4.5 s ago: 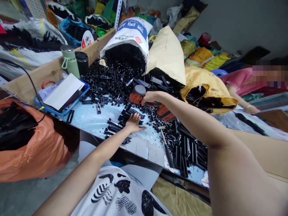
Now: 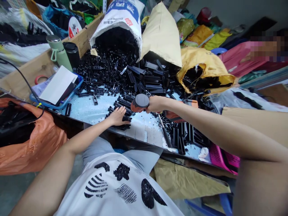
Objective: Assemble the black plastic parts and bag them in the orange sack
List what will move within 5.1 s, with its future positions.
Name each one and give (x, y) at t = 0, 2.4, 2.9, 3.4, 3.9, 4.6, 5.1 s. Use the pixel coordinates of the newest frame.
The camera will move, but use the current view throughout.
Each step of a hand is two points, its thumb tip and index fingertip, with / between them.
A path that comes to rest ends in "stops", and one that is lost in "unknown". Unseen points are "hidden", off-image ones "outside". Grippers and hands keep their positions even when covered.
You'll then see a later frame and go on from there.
black folding plastic assembly: hidden (120, 125) (125, 120) (138, 133) (132, 130) (132, 124) (124, 132)
left hand: (130, 124)/(126, 111) (127, 129)/(126, 127) (128, 120)/(125, 120) (141, 130)/(133, 127) (130, 124)/(126, 127) (132, 126)/(133, 123) (130, 129)/(130, 131)

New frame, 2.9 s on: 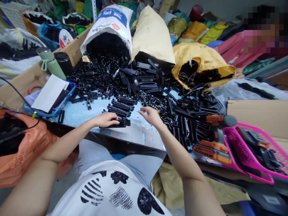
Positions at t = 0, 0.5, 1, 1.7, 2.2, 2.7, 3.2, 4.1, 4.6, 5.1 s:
black folding plastic assembly: (118, 122) (131, 135) (124, 133) (125, 126) (118, 135) (122, 114) (117, 121) (116, 128) (113, 144) (124, 169)
left hand: (119, 122)/(117, 123) (129, 132)/(124, 129) (117, 125)/(116, 129) (123, 128)/(125, 124) (120, 131)/(122, 133) (115, 124)/(115, 113) (112, 123)/(114, 114) (113, 127)/(115, 119) (114, 139)/(118, 140) (109, 157)/(114, 159)
right hand: (140, 111)/(140, 110) (119, 114)/(112, 125) unknown

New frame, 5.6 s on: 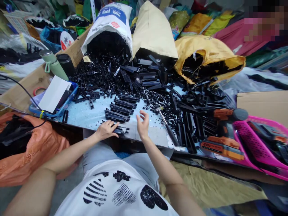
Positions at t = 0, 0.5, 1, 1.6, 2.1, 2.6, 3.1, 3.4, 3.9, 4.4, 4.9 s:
black folding plastic assembly: (119, 129) (113, 128) hidden hidden hidden hidden hidden hidden hidden hidden hidden
black folding plastic assembly: (129, 98) (130, 102) (149, 126) (145, 118) (139, 110) (138, 112) (138, 110) (139, 111) (139, 115) (147, 113) (150, 115)
left hand: (120, 138)/(121, 125) (129, 104)/(127, 103) (135, 121)/(133, 128) (134, 128)/(134, 120) (132, 122)/(131, 109) (133, 124)/(132, 112) (134, 124)/(132, 112) (133, 124)/(132, 112) (135, 127)/(133, 116) (139, 126)/(137, 114) (142, 129)/(141, 118)
right hand: (137, 117)/(139, 114) (148, 128)/(149, 128) unknown

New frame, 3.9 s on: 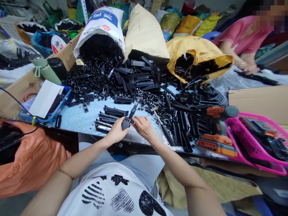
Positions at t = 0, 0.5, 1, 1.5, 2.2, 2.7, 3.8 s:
small hammer: (163, 127) (163, 127) (163, 127) (163, 127) (161, 124) (152, 132) (151, 124)
black folding plastic assembly: (130, 116) (137, 114) (141, 116) (141, 120) (139, 124) (137, 126) (124, 181)
left hand: (128, 128)/(127, 117) (132, 128)/(131, 115) (136, 130)/(135, 119) (136, 135)/(136, 122) (129, 131)/(133, 126) (129, 131)/(133, 126) (120, 179)/(125, 161)
right hand: (132, 123)/(132, 120) (139, 118)/(136, 126) (142, 120)/(140, 129) (144, 122)/(142, 131) (161, 124)/(163, 125) (153, 132)/(153, 141) (121, 161)/(113, 146)

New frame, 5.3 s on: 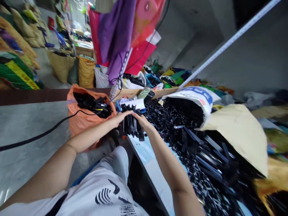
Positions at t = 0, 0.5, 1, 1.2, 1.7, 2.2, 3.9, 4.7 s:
orange woven sack: (89, 117) (89, 117) (87, 118) (88, 120) (90, 117) (93, 113) (124, 123) (124, 123)
bunch of black plastic assemblies: (132, 123) (98, 104) (98, 104) (98, 104) hidden hidden hidden hidden
left hand: (132, 111)/(132, 116) (95, 100)/(84, 98) (98, 119)/(98, 116) (97, 120)/(95, 122) (89, 82)/(86, 83) (91, 74)/(83, 71) (161, 111)/(152, 109) (168, 159)/(164, 157)
right hand: (132, 112)/(130, 113) (99, 105)/(109, 100) (107, 123)/(111, 110) (114, 117)/(113, 116) (113, 122)/(114, 122) (122, 120)/(123, 120) unknown

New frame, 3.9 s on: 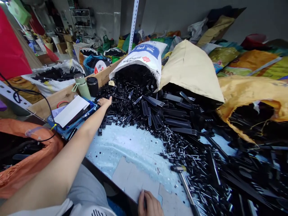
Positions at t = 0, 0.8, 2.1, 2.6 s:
small black plastic part: hidden (130, 152) (126, 162) (128, 165)
flat black plastic part: hidden (156, 126) (135, 193) (148, 175)
left hand: (111, 97)/(103, 99) (129, 154)/(127, 152) (124, 164)/(127, 158) (128, 170)/(130, 160)

